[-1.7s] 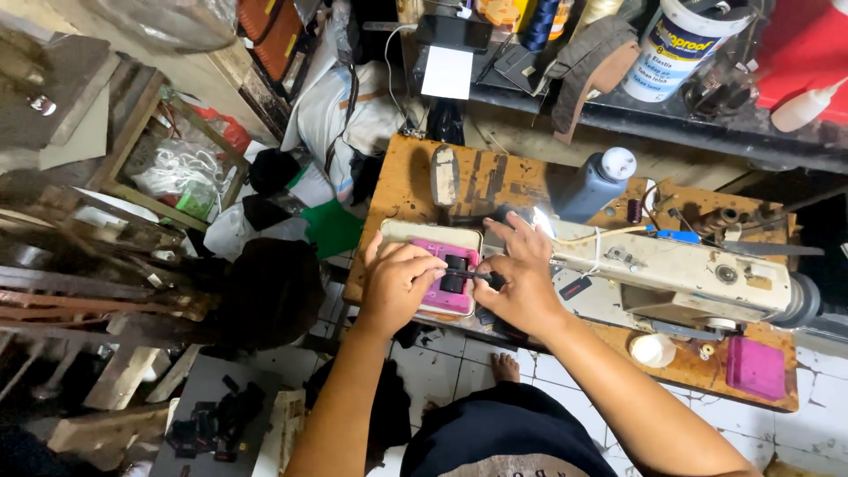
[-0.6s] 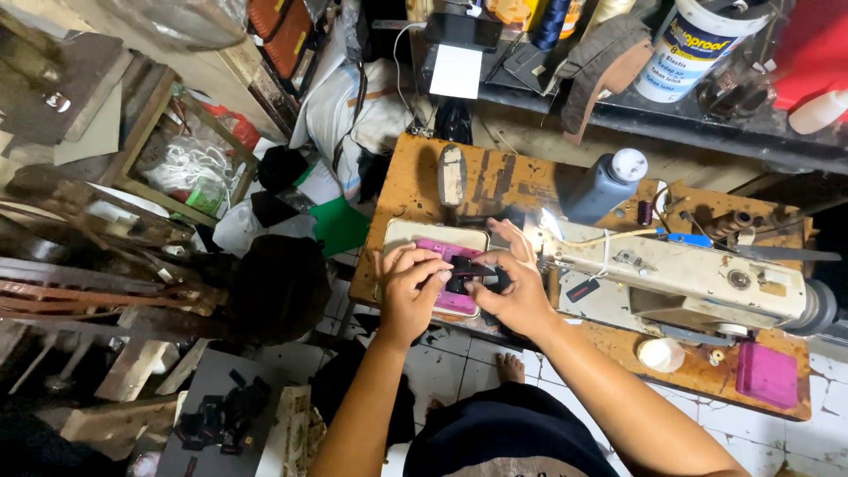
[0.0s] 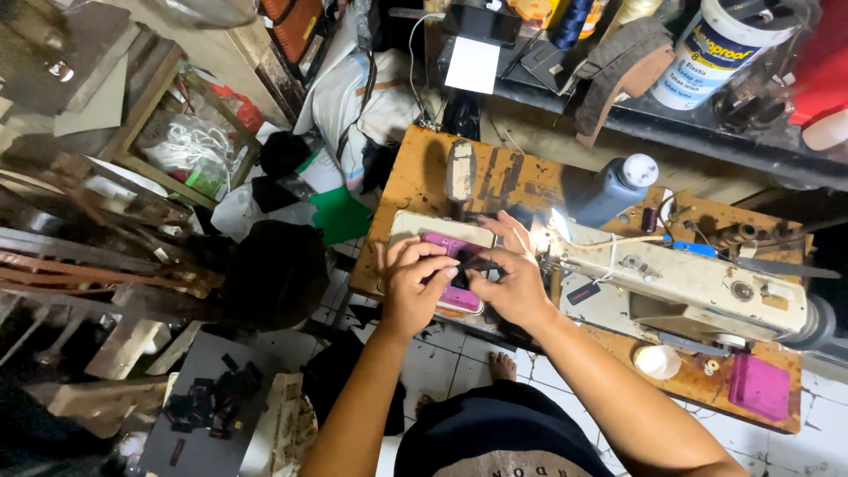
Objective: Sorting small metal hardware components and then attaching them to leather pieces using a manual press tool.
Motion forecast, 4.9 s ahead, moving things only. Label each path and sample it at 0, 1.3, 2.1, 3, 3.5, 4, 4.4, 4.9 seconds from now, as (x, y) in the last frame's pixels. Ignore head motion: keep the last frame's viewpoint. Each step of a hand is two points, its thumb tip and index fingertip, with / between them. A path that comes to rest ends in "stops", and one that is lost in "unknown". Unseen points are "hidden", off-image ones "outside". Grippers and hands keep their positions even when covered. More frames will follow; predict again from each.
black leather tag with red lettering: (474, 265) (411, 284) (391, 292) (364, 282) (445, 94) (458, 62) (458, 65) (438, 77)
flat gray metal tool: hidden hidden hidden hidden hidden (399, 27) (387, 21) outside
left hand: (456, 267)/(455, 265) (401, 293)/(397, 284) (382, 303)/(377, 294) (336, 287)/(344, 262) (425, 105)/(428, 99) (439, 68)/(443, 64) (442, 68)/(446, 64) (454, 80)/(454, 80)
right hand: (468, 276)/(469, 265) (559, 380)/(562, 369) (547, 351)/(543, 343) (449, 47)/(456, 46) (415, 31)/(423, 19) (410, 33)/(422, 28) (395, 28)/(405, 22) outside/(317, 4)

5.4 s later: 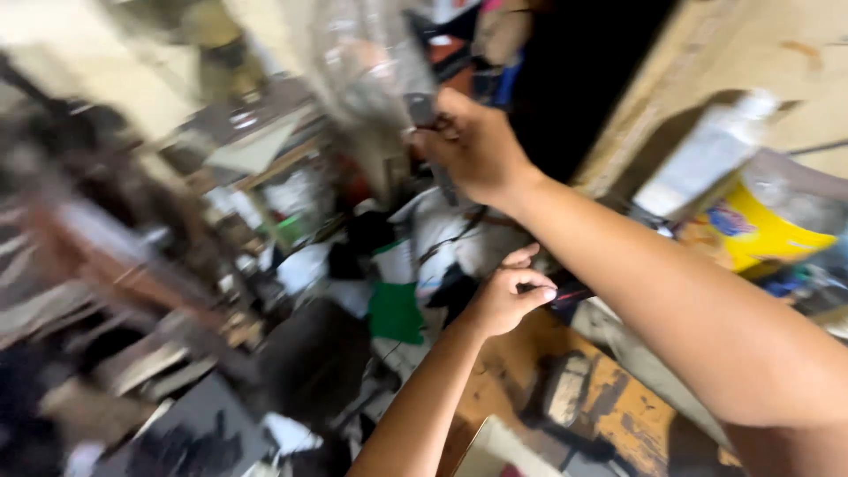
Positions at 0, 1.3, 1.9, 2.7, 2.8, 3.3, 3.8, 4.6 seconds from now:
black leather tag with red lettering: (567, 294) outside outside outside outside outside outside outside
flat gray metal tool: (429, 135) outside hidden hidden hidden hidden hidden hidden
left hand: (554, 293)/(553, 283) outside outside outside outside outside outside outside
right hand: (402, 137)/(404, 118) outside outside outside outside outside outside outside

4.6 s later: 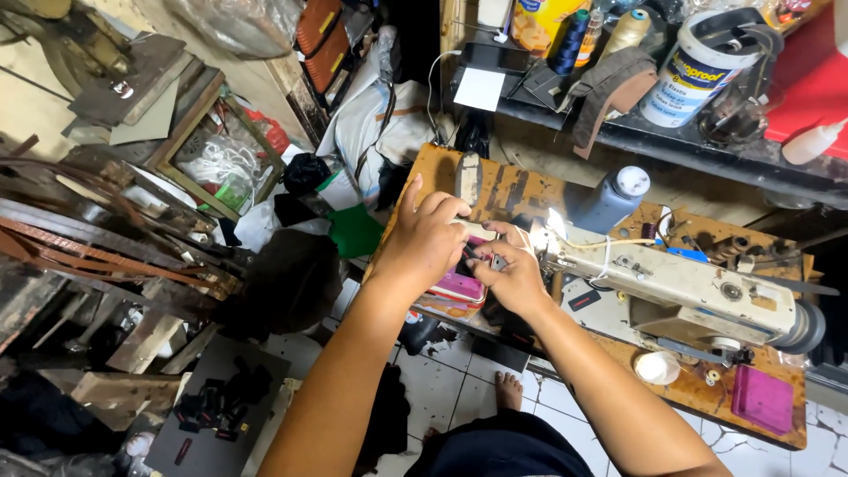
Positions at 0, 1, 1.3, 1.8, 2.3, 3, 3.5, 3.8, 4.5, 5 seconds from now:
black leather tag with red lettering: (474, 253) (484, 267) (486, 264) (485, 262) (472, 258) (472, 254) (461, 254) (457, 254) (475, 266) (480, 263)
left hand: (459, 243)/(457, 240) (465, 261)/(461, 257) (461, 261)/(461, 258) (466, 262)/(466, 260) (457, 264)/(458, 254) (473, 264)/(473, 251) (453, 261)/(453, 248) (445, 259)/(447, 249) (460, 270)/(460, 261) (468, 270)/(467, 261)
right hand: (472, 264)/(477, 255) (493, 276)/(498, 269) (494, 271)/(499, 264) (474, 273)/(480, 258) (472, 266)/(478, 260) (475, 269)/(481, 262) (468, 271)/(472, 262) (466, 271)/(470, 262) (488, 280)/(492, 271) (493, 275)/(500, 267)

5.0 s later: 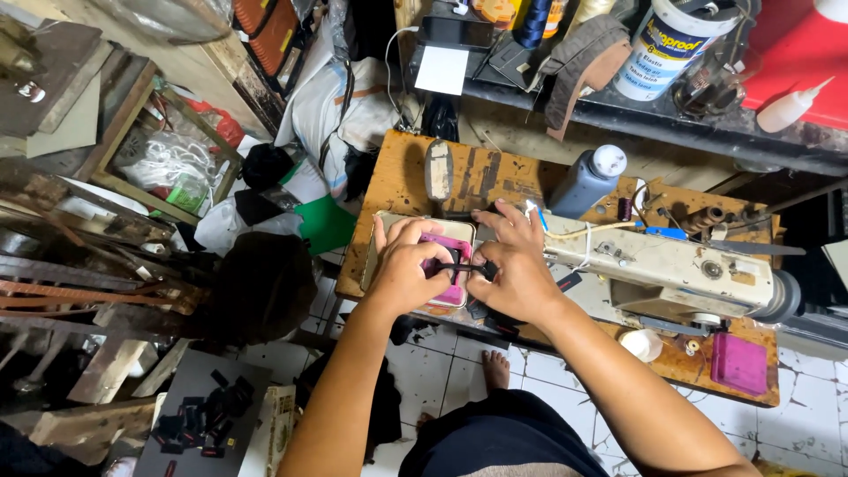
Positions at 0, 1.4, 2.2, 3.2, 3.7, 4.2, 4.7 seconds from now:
black leather tag with red lettering: (460, 268) (484, 335) (485, 382) (390, 304) (401, 308) stops
left hand: (448, 275)/(446, 266) (491, 331)/(500, 315) (489, 378)/(471, 339) (385, 288)/(350, 264) (401, 291)/(358, 263) (402, 304)/(357, 273) (408, 323)/(350, 287)
right hand: (474, 280)/(481, 271) (567, 400)/(540, 268) (569, 462)/(518, 308) (462, 330)/(492, 274) (446, 352)/(433, 317) (411, 342)/(410, 336) (412, 334)/(417, 331)

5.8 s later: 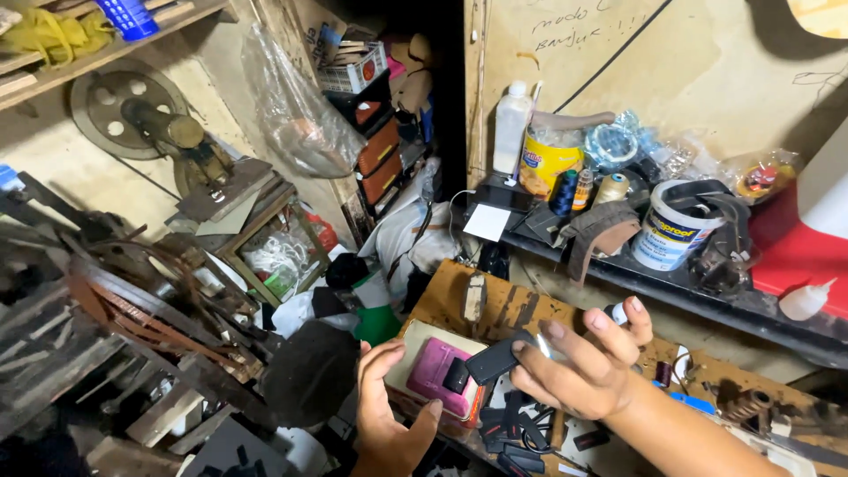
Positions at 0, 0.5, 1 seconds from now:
black leather tag with red lettering: (496, 359) (470, 326) (465, 342)
left hand: (433, 400)/(404, 350) (400, 388)/(368, 350) (358, 372)/(376, 381)
right hand: (518, 366)/(519, 351) (473, 341)/(475, 338) (469, 356)/(468, 353)

